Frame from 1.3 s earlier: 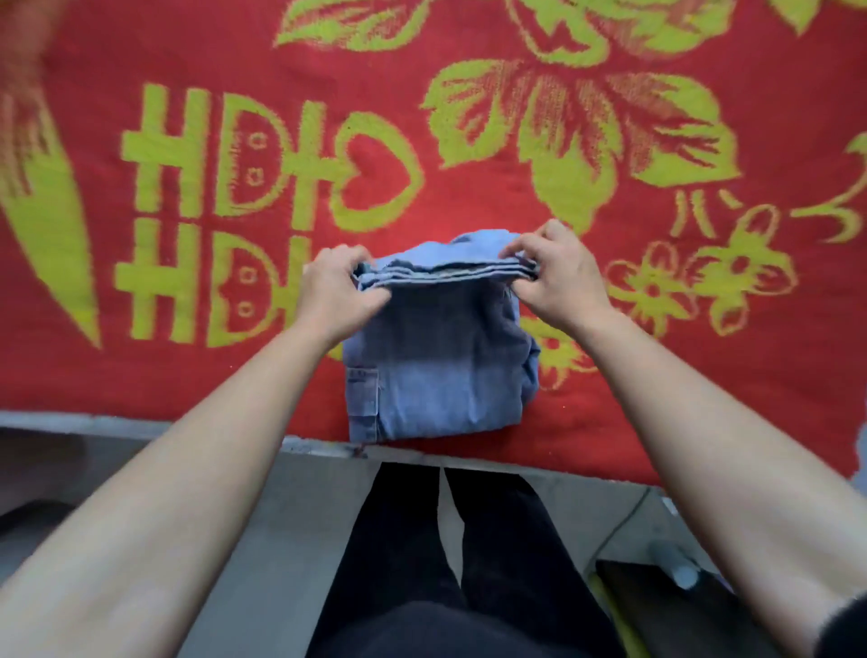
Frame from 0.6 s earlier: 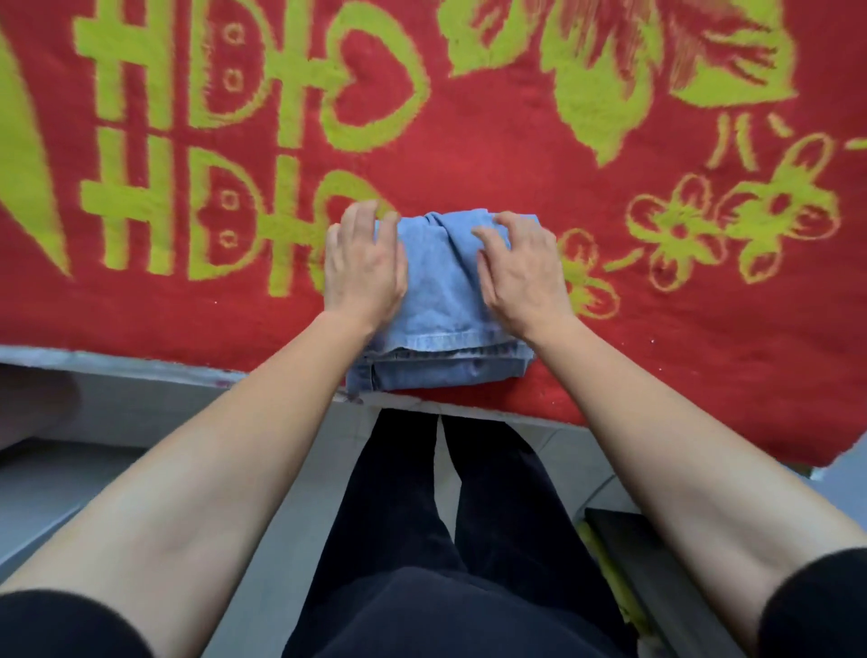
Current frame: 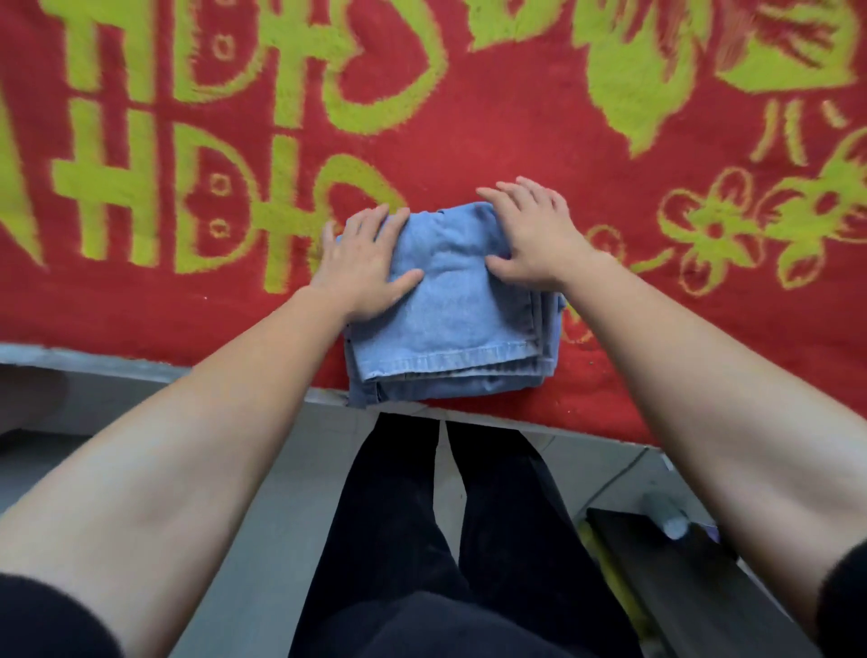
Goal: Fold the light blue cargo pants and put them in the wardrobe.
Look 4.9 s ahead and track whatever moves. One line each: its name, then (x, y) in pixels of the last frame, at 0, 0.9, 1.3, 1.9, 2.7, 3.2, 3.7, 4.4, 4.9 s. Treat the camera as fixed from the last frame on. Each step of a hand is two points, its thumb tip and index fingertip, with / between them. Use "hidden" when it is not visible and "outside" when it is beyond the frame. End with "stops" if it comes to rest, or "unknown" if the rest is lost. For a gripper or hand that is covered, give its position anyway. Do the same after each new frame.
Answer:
light blue cargo pants: (452, 301) (340, 115) hidden hidden hidden hidden hidden hidden hidden
left hand: (418, 271)/(400, 213) (270, 154)/(254, 129) unknown
right hand: (491, 258)/(485, 190) (443, 153)/(383, 28) unknown

